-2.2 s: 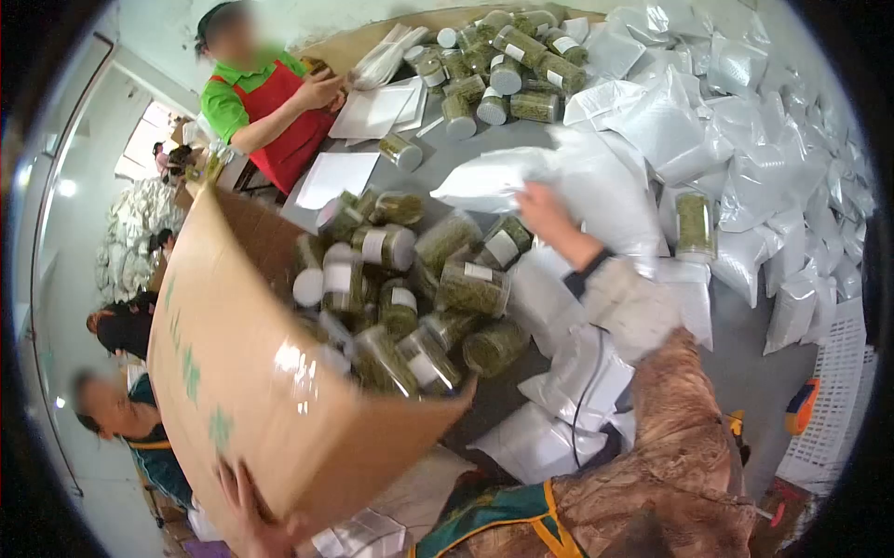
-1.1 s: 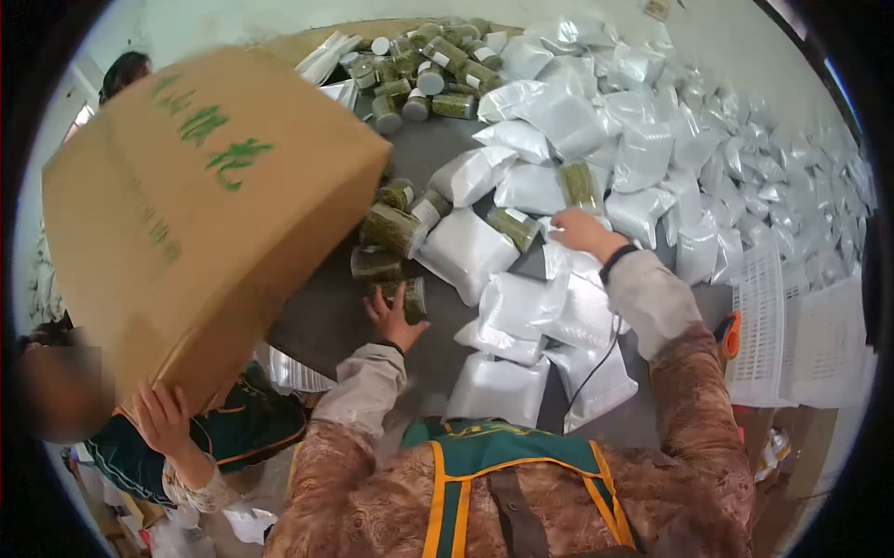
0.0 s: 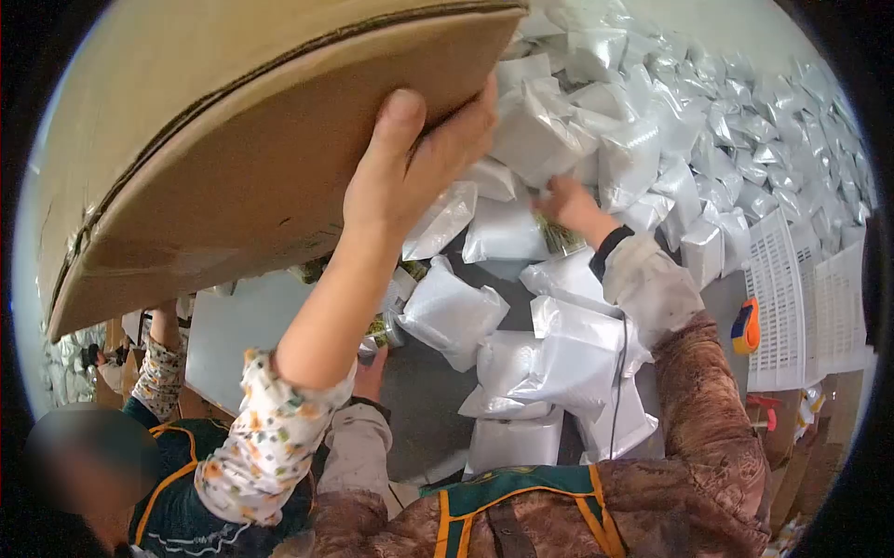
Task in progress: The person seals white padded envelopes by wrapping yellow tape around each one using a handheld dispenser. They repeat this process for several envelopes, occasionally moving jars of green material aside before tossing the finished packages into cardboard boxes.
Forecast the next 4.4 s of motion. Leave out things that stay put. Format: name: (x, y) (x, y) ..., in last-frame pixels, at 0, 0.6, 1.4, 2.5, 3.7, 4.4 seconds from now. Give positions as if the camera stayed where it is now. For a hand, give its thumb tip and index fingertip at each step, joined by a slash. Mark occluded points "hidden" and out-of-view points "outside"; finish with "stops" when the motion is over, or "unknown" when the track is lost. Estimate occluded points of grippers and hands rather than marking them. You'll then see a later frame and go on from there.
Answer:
yellow tape dispenser: hidden hidden (693, 395) (704, 460) (712, 479) (714, 466)
white padded envelope: (617, 421) (617, 421) (617, 421) (617, 421) (617, 421) (686, 445)
white padded envelope: (514, 441) (514, 441) (512, 436) (528, 447) (547, 463) (547, 463)
left hand: (394, 345)/(345, 324) (395, 364)/(344, 357) (508, 460)/(472, 427) (527, 482)/(490, 467) (686, 471)/(685, 471) (666, 464)/(659, 457)
right hand: (534, 211)/(547, 184) (565, 126)/(550, 116) (690, 422)/(702, 409) (714, 467)/(708, 468) (725, 481)/(723, 475) (721, 466)/(721, 464)

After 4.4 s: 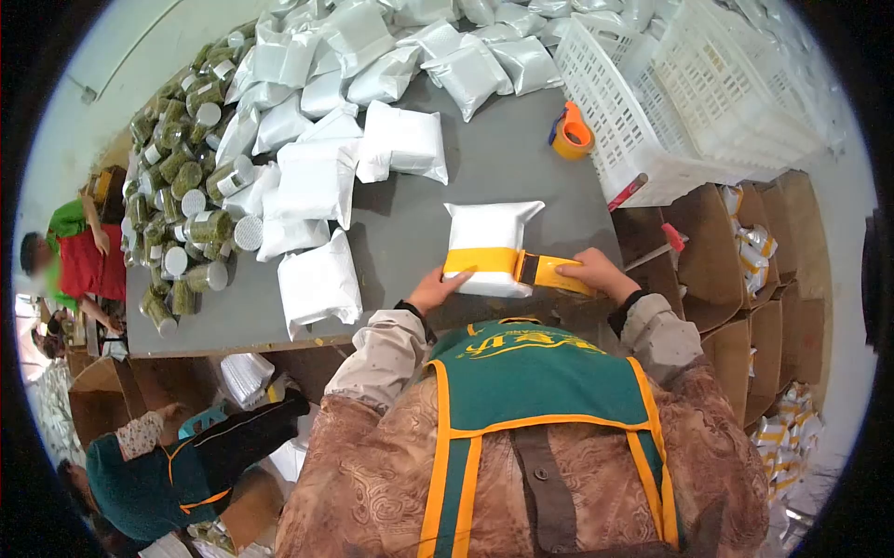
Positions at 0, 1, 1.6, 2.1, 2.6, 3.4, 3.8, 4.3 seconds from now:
yellow tape dispenser: (555, 273) (596, 278) (570, 286) (593, 251) (608, 343) (535, 264) (503, 266) (504, 246)
white padded envelope: (489, 247) (500, 254) (486, 251) (508, 265) (634, 274) hidden hidden hidden
white padded envelope: (320, 283) (320, 283) (320, 283) (320, 283) (330, 283) (348, 284) (458, 272) (449, 272)
left hand: (458, 268)/(463, 270) (466, 269)/(458, 260) (446, 277)/(453, 278) (467, 276)/(477, 276) (592, 255)/(596, 253) (355, 303)/(321, 267) (445, 291)/(459, 256) (382, 244)/(384, 246)
right hand: (559, 269)/(573, 274) (603, 276)/(616, 278) (571, 285)/(587, 285) (627, 262)/(602, 263) (628, 328)/(613, 329) (558, 264)/(547, 275) (521, 269)/(529, 277) (525, 245)/(533, 247)

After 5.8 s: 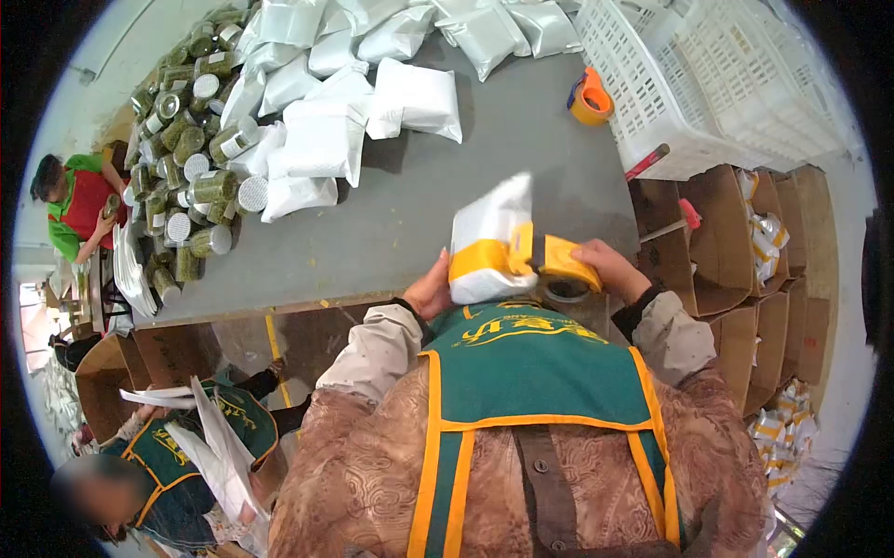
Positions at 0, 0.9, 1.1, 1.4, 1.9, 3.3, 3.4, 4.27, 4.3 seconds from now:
yellow tape dispenser: (559, 262) (526, 240) (519, 236) (515, 238) (515, 240) (582, 264) (586, 263) (549, 256) (551, 255)
white padded envelope: (492, 246) (490, 195) (492, 188) (492, 188) (489, 189) (499, 219) (497, 220) (492, 231) (493, 230)
left hand: (451, 251)/(477, 257) (470, 254)/(467, 233) (476, 251)/(468, 229) (481, 253)/(468, 228) (473, 244)/(466, 235) (489, 245)/(473, 229) (484, 239)/(464, 227) (464, 247)/(466, 256) (463, 247)/(465, 256)
right hand: (568, 251)/(564, 265) (535, 223)/(533, 242) (535, 207)/(521, 227) (538, 208)/(518, 222) (536, 211)/(515, 225) (587, 262)/(603, 264) (594, 261)/(608, 262) (552, 274)/(566, 274) (552, 275)/(567, 275)

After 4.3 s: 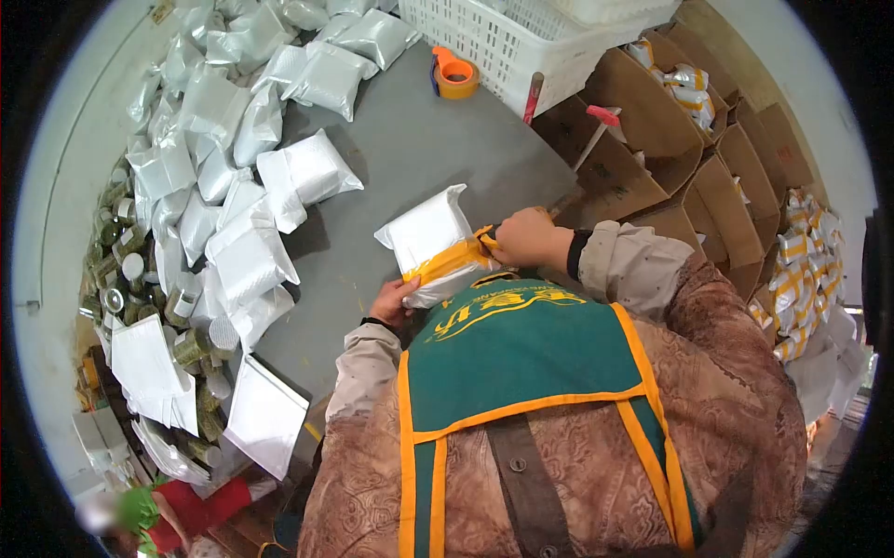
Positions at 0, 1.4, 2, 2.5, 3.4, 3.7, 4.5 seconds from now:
yellow tape dispenser: (492, 240) (561, 164) (604, 233) (490, 238) (486, 205) (473, 232) (508, 250)
white padded envelope: (434, 246) (438, 218) (674, 70) hidden hidden hidden hidden
white padded envelope: (250, 257) (250, 257) (250, 257) (250, 257) (371, 283) (403, 256) (398, 261)
left hand: (416, 279)/(424, 284) (405, 249)/(425, 249) (524, 186)/(526, 187) (299, 293)/(304, 296) (320, 295)/(322, 291) (366, 255)/(368, 252) (340, 293)/(351, 293)
right hand: (503, 257)/(517, 248) (592, 166)/(571, 162) (626, 230)/(610, 235) (512, 222)/(511, 239) (504, 189)/(501, 204) (494, 224)/(490, 229) (520, 255)/(527, 250)

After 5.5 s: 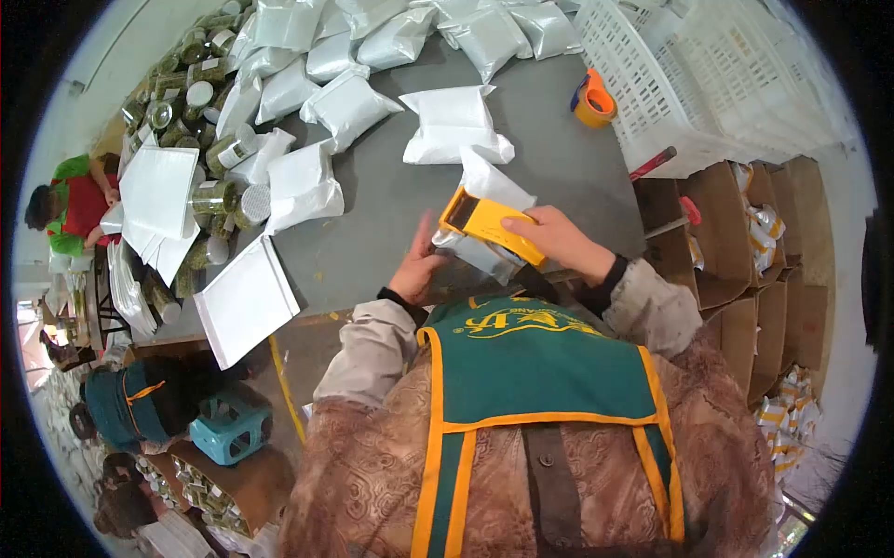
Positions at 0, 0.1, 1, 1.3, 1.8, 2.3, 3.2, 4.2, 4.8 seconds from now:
yellow tape dispenser: (494, 227) (488, 227) (538, 252) (539, 254) (582, 205) (640, 316) (586, 251) (565, 270) (484, 210)
white padded envelope: (489, 202) (485, 200) (492, 226) (475, 213) (495, 228) (717, 257) hidden hidden hidden
white padded envelope: (455, 126) (455, 126) (455, 126) (455, 126) (455, 126) (455, 126) (504, 201) (498, 222) (462, 183)
left hand: (454, 253)/(452, 225) (462, 252)/(448, 221) (455, 249)/(459, 242) (424, 237)/(437, 240) (455, 240)/(469, 239) (658, 238)/(660, 229) (487, 229)/(508, 200) (460, 212)/(458, 207) (461, 229)/(420, 200)
right hand: (511, 224)/(512, 234) (494, 218)/(502, 227) (549, 268)/(556, 263) (552, 265)/(563, 260) (625, 215)/(603, 217) (663, 316)/(647, 312) (606, 260)/(599, 268) (574, 268)/(580, 276) (501, 201)/(499, 215)

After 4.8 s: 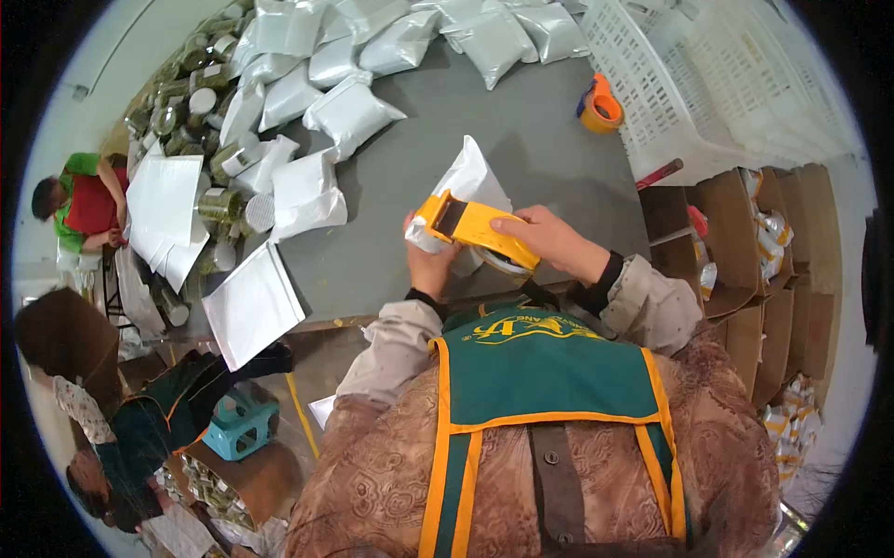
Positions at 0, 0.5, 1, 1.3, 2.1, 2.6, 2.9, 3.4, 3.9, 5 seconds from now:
yellow tape dispenser: (482, 230) (559, 272) (526, 264) (586, 264) (607, 314) (553, 284) (570, 282) (587, 280) (615, 288) (498, 268)
white padded envelope: (464, 195) (458, 221) (479, 215) (493, 228) hidden hidden hidden hidden hidden hidden
white padded envelope: (307, 197) (307, 197) (307, 197) (307, 197) (307, 197) (307, 195) (395, 186) (475, 238) (518, 197) (456, 225)
white padded envelope: (352, 116) (352, 116) (352, 116) (352, 116) (352, 116) (352, 116) (387, 112) (395, 116) stops
left hand: (461, 244)/(420, 214) (422, 227)/(425, 221) (438, 228)/(464, 221) (456, 223)/(483, 220) (340, 246)/(293, 234) (318, 210)/(292, 209) (408, 236)/(391, 223) (440, 230)/(462, 196) (480, 210)/(479, 194) (446, 258)/(453, 256)
right hand: (499, 223)/(498, 234) (562, 261)/(576, 270) (533, 264)/(551, 265) (594, 264)/(596, 280) (621, 315)/(614, 334) (571, 280)/(566, 293) (587, 285)/(583, 296) (605, 285)/(597, 291) (633, 292)/(621, 301) (521, 276)/(530, 275)

